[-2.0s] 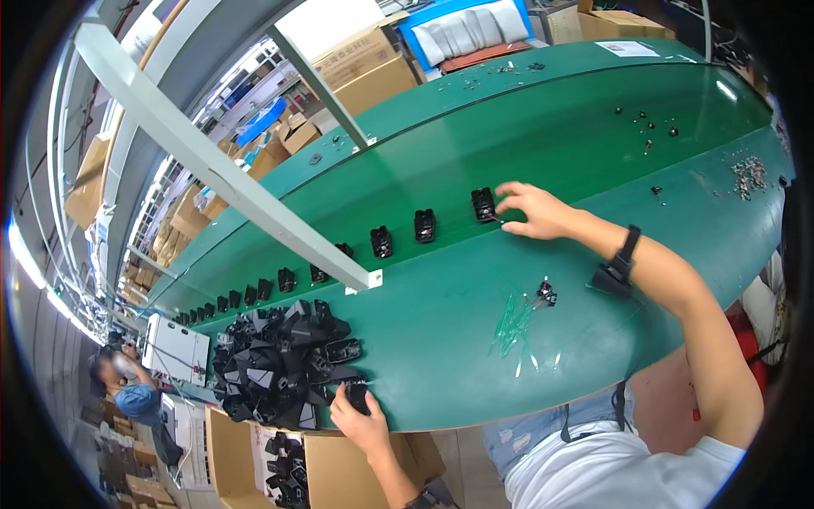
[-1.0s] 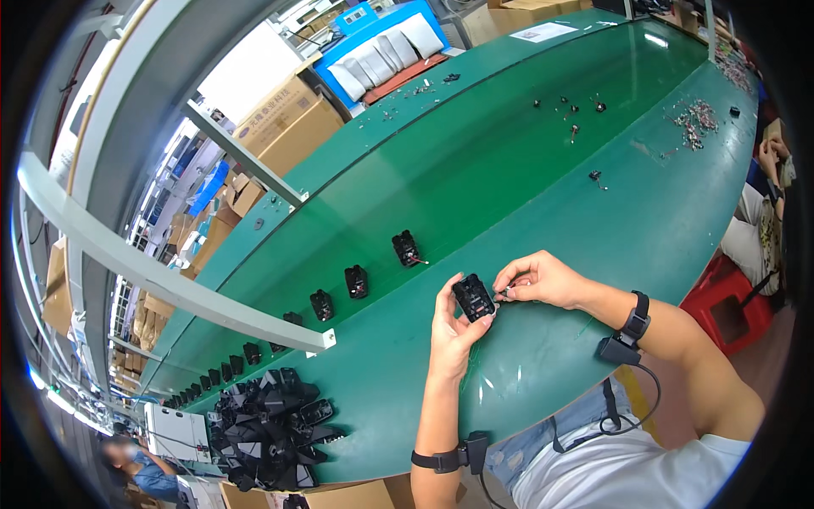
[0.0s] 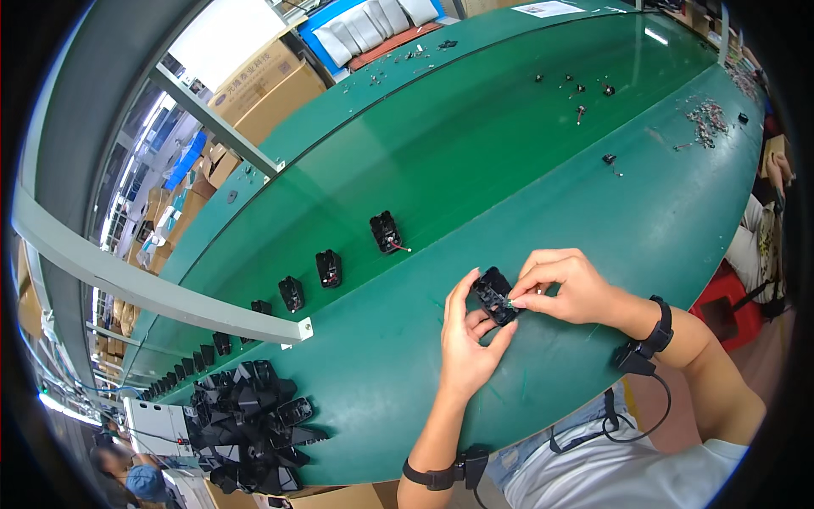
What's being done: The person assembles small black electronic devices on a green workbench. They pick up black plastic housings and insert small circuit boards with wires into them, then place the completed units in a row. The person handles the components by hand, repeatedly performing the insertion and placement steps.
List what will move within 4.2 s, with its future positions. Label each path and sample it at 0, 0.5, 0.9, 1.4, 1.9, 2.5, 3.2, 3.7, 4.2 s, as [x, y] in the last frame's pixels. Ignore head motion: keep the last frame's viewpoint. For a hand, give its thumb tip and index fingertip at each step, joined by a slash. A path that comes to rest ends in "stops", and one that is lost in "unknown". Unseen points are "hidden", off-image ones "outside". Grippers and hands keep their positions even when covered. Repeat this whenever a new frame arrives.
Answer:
black plastic housing: [495, 295] [501, 294] [502, 290] [496, 320] [507, 305] [468, 336] [415, 226] [406, 230] [406, 230]
black plastic housing: hidden hidden hidden hidden hidden [308, 427] [308, 427] [316, 433] [397, 370]
small circuit board with wires: [480, 339] [480, 339] [480, 339] [480, 339] [480, 339] [480, 339] [480, 339] [474, 327] [503, 319]
left hand: [516, 326]/[474, 272] [523, 325]/[479, 274] [522, 329]/[471, 276] [530, 330]/[486, 287] [515, 314]/[491, 279] [508, 306]/[485, 270] [328, 430]/[295, 428] [337, 424]/[302, 424] [403, 363]/[401, 343]
right hand: [521, 303]/[515, 294] [516, 308]/[514, 306] [519, 318]/[504, 311] [523, 322]/[503, 323] [526, 283]/[510, 304] [522, 288]/[507, 291] [431, 233]/[426, 219] [475, 338]/[468, 303] [501, 309]/[499, 304]

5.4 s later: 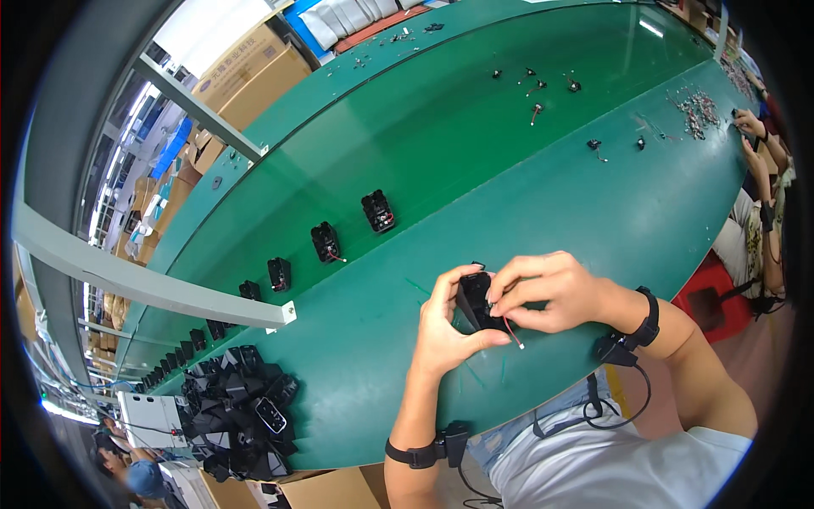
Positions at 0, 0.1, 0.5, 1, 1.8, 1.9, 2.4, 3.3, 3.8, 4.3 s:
left hand: [511, 338]/[471, 264] [505, 345]/[481, 268] [497, 343]/[486, 266] [484, 340]/[480, 262] [476, 292]/[470, 254] [473, 292]/[469, 254] [473, 287]/[470, 250] [472, 277]/[472, 255] [459, 280]/[457, 277] [446, 285]/[458, 288]
right hand: [509, 309]/[500, 308] [508, 321]/[503, 320] [507, 322]/[499, 321] [504, 317]/[504, 313] [515, 311]/[514, 309] [515, 310]/[513, 309] [516, 306]/[517, 304] [507, 308]/[497, 298] [509, 322]/[496, 320] [501, 314]/[502, 324]

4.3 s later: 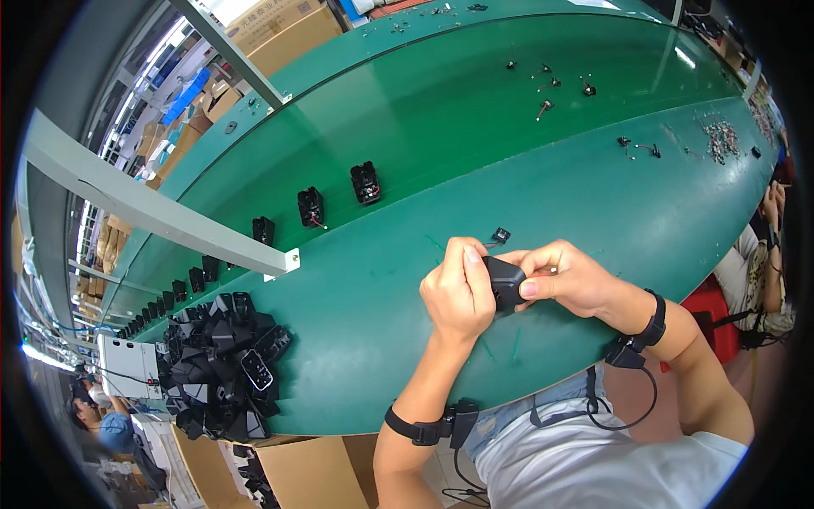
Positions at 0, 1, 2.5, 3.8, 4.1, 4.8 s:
black plastic housing: [504, 282] [461, 182] [383, 171] stops
black plastic housing: [272, 342] [272, 342] hidden [297, 350] [292, 366] hidden
bunch of small wired circuit boards: [552, 85] [552, 85] [545, 98] [537, 110] [617, 155] [549, 212]
left hand: [469, 247]/[480, 253] [372, 278]/[349, 265] [303, 351]/[272, 355] [317, 350]/[285, 351] [303, 360]/[295, 358] [321, 353]/[309, 357]
right hand: [521, 286]/[519, 297] [482, 214]/[474, 193] [505, 101]/[506, 87] [535, 115]/[533, 108] [617, 161]/[611, 150] [545, 223]/[544, 194]

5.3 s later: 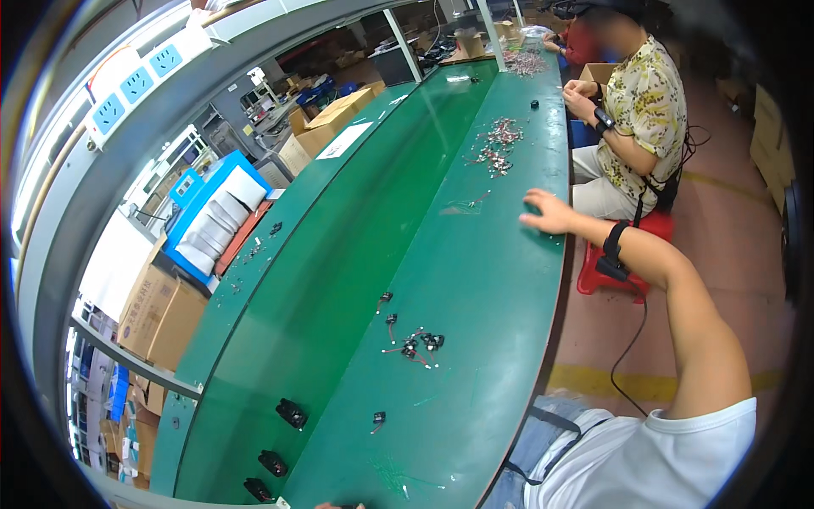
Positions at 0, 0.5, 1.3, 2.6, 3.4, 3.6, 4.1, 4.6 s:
black plastic housing: hidden [360, 476] [347, 451] [361, 449] [349, 452] [350, 454] [343, 456] [357, 452]
bunch of small wired circuit boards: [418, 344] [406, 357] [379, 449] stops
small circuit board with wires: hidden hidden [369, 398] [373, 415] [375, 416] [373, 418] [361, 427] [376, 451]
left hand: [358, 507]/outside [382, 477]/[343, 466] [378, 451]/[326, 437] [387, 455]/[359, 424] [369, 453]/[349, 423] [372, 454]/[349, 424] [387, 454]/[334, 437] [404, 449]/[344, 436]
right hand: [517, 219]/[520, 199] [386, 378]/[367, 343] [370, 404]/[360, 398] [375, 415]/[373, 414] [380, 414]/[374, 411] [376, 415]/[375, 411] [369, 423]/[365, 420] [381, 448]/[378, 444]

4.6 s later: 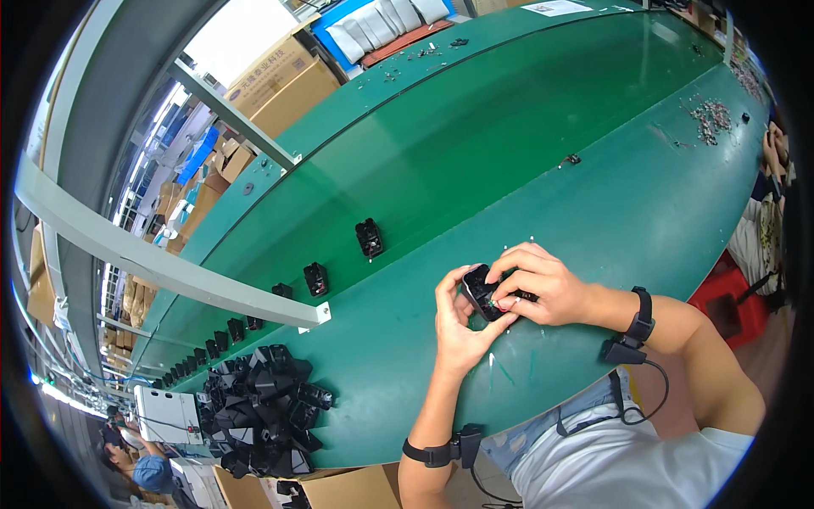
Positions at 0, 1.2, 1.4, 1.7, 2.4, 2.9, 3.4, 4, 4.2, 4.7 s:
black plastic housing: [483, 291] [485, 304] [483, 311] [469, 316] [460, 328] [396, 224] [378, 232] stops
black plastic housing: [318, 397] [318, 397] [318, 397] [318, 397] [318, 397] [323, 398] [328, 399] [390, 365] [433, 303] [473, 291]
left hand: [517, 315]/[468, 266] [516, 316]/[474, 271] [522, 320]/[474, 281] [523, 315]/[474, 280] [521, 300]/[472, 271] [360, 374]/[332, 367] [362, 395]/[341, 400] [406, 362]/[381, 360] [451, 307]/[426, 293] [495, 312]/[455, 268]
right hand: [502, 301]/[505, 295] [511, 313]/[498, 307] [512, 306]/[504, 309] [515, 300]/[508, 308] [513, 283]/[502, 295] [421, 233]/[422, 219] [461, 252]/[450, 231] [521, 264]/[509, 255] [503, 273]/[490, 267] [507, 276]/[506, 272]

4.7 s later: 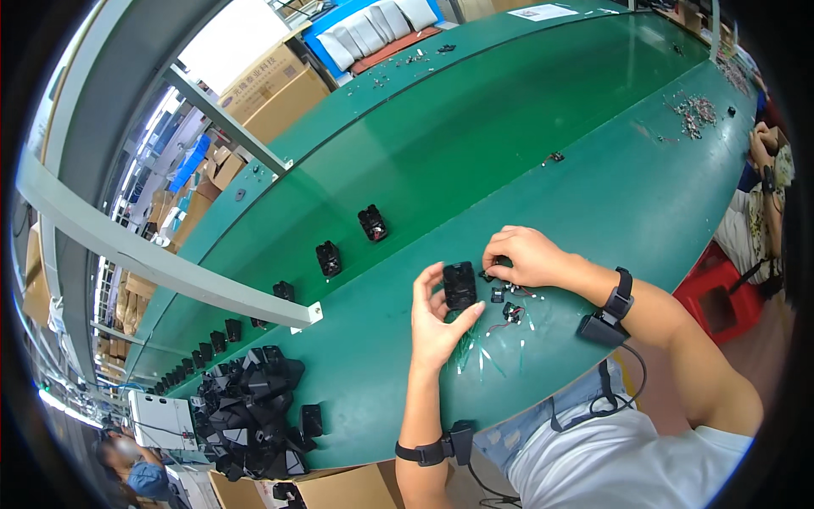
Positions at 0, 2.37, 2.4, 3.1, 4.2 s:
black plastic housing: [459, 285] [471, 280] [472, 279] [463, 289] [385, 218]
small circuit board with wires: [487, 275] [481, 291] [481, 293] hidden hidden
left hand: [482, 306]/[441, 264] [488, 307]/[448, 264] [488, 307]/[449, 264] [488, 306]/[449, 262] [333, 421]/[309, 414]
right hand: [493, 272]/[492, 268] [490, 295]/[494, 288] [489, 297]/[493, 290] [492, 316]/[477, 302] [416, 227]/[400, 210]

